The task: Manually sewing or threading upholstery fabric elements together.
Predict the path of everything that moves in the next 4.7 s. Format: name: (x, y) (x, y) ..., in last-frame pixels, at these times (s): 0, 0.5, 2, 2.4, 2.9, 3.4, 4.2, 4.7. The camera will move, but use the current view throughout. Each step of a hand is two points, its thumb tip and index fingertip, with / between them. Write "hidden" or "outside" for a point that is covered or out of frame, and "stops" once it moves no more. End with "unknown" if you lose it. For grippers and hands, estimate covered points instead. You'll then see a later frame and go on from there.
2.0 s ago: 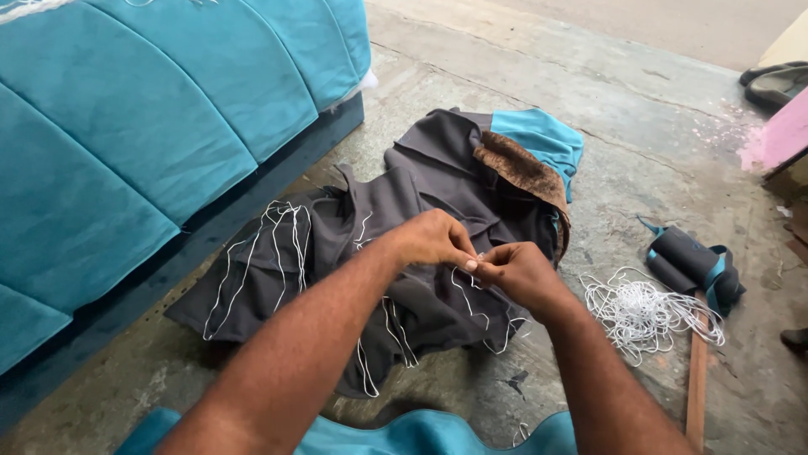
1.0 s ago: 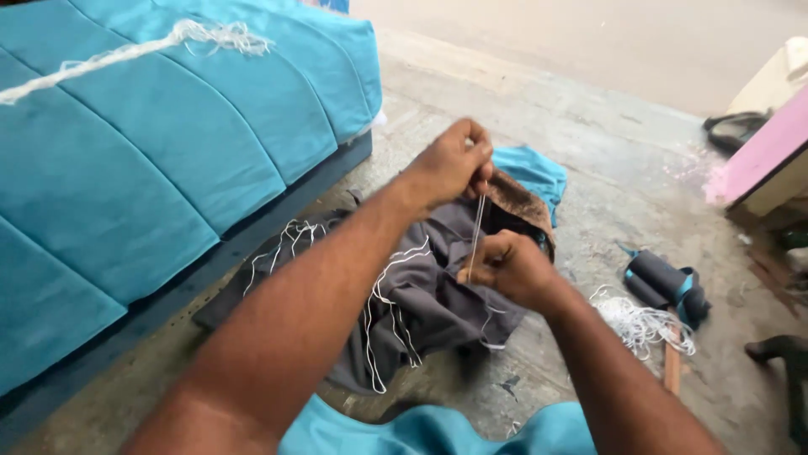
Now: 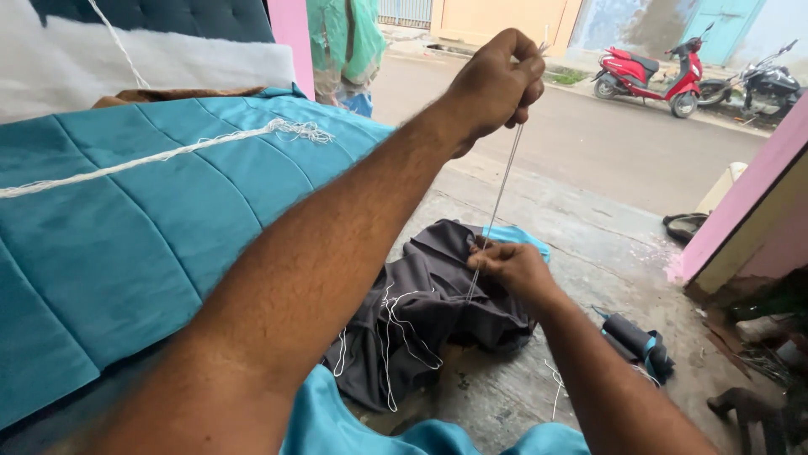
white string length: (500, 196) (490, 189) (472, 205) (473, 222) (468, 198) (457, 204) (449, 269) (439, 325)
left hand: (542, 56)/(536, 66) (511, 60)/(510, 67) (487, 71)/(487, 78) (482, 61)/(486, 69) (467, 43)/(472, 51) (454, 54)/(447, 67) (420, 208)/(407, 193) (446, 407)/(450, 368)
right hand: (473, 259)/(473, 259) (460, 296)/(465, 299) (476, 315)/(459, 304) (473, 322)/(455, 306) (471, 315)/(468, 299) (459, 317)/(449, 315) (473, 329)/(469, 323) (529, 341)/(529, 334)

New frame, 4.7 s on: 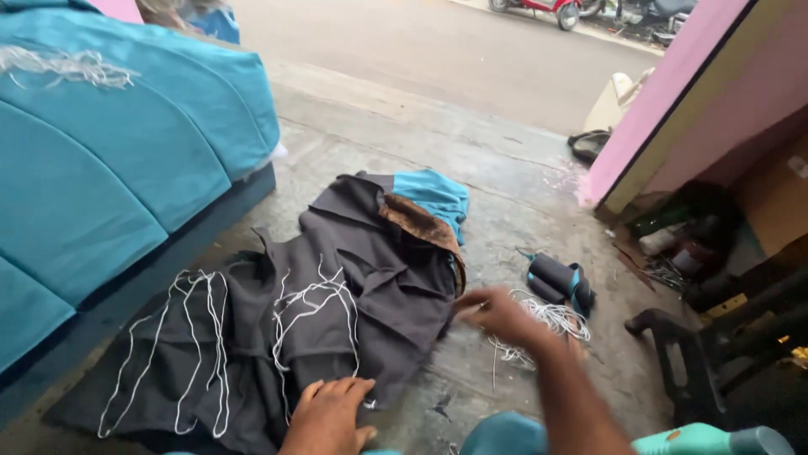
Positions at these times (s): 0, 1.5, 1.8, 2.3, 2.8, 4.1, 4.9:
white string length: (351, 326) (352, 327) (359, 336) (318, 317) stops
white string length: hidden hidden hidden hidden (525, 309) (521, 281) (402, 206)
left hand: (374, 431)/(373, 376) (408, 385)/(425, 357) (401, 394)/(412, 375) (370, 357)/(370, 348) (427, 333)/(426, 329) (501, 267)/(500, 278) (434, 139)/(450, 135)
right hand: (462, 318)/(460, 307) (464, 368)/(463, 364) (444, 360)/(438, 357) (520, 360)/(523, 348) (529, 312)/(530, 311) (541, 279)/(536, 279) (529, 313)/(534, 314)

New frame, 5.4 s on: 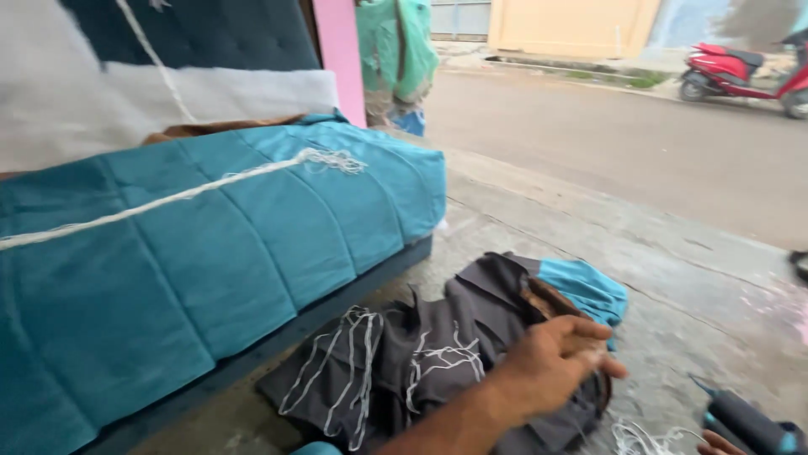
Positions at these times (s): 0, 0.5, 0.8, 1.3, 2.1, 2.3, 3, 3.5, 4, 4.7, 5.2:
white string length: (593, 360) (533, 382) (506, 392) (529, 404) (536, 396) (531, 392) (548, 391) (546, 392) (545, 392) (552, 390) (558, 390)
left hand: (594, 348)/(603, 336) (511, 412)/(514, 405) (478, 400)/(493, 393) (500, 416)/(505, 424) (500, 413)/(494, 416) (489, 399)/(490, 401) (528, 398)/(526, 393) (541, 395)/(542, 380) (540, 382)/(545, 377) (546, 369)/(542, 378) (547, 371)/(543, 380)

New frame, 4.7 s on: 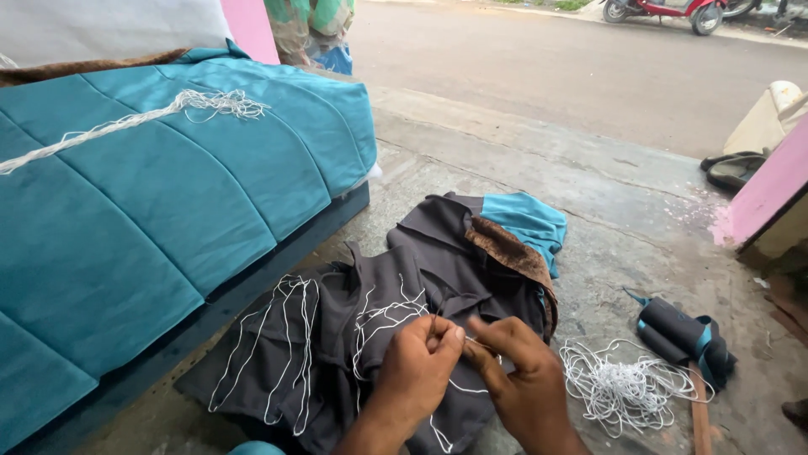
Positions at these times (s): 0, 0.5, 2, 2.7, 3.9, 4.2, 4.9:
left hand: (459, 330)/(457, 340) (461, 332)/(459, 340) (474, 335)/(471, 333) (472, 334)/(469, 332) (472, 333)/(469, 329) (473, 322)/(471, 308) (483, 312)/(477, 316)
right hand: (468, 349)/(469, 328) (480, 344)/(480, 339) (497, 318)/(491, 320) (498, 316)/(492, 319) (488, 325)/(487, 305) (486, 323)/(504, 301) (484, 325)/(505, 304)

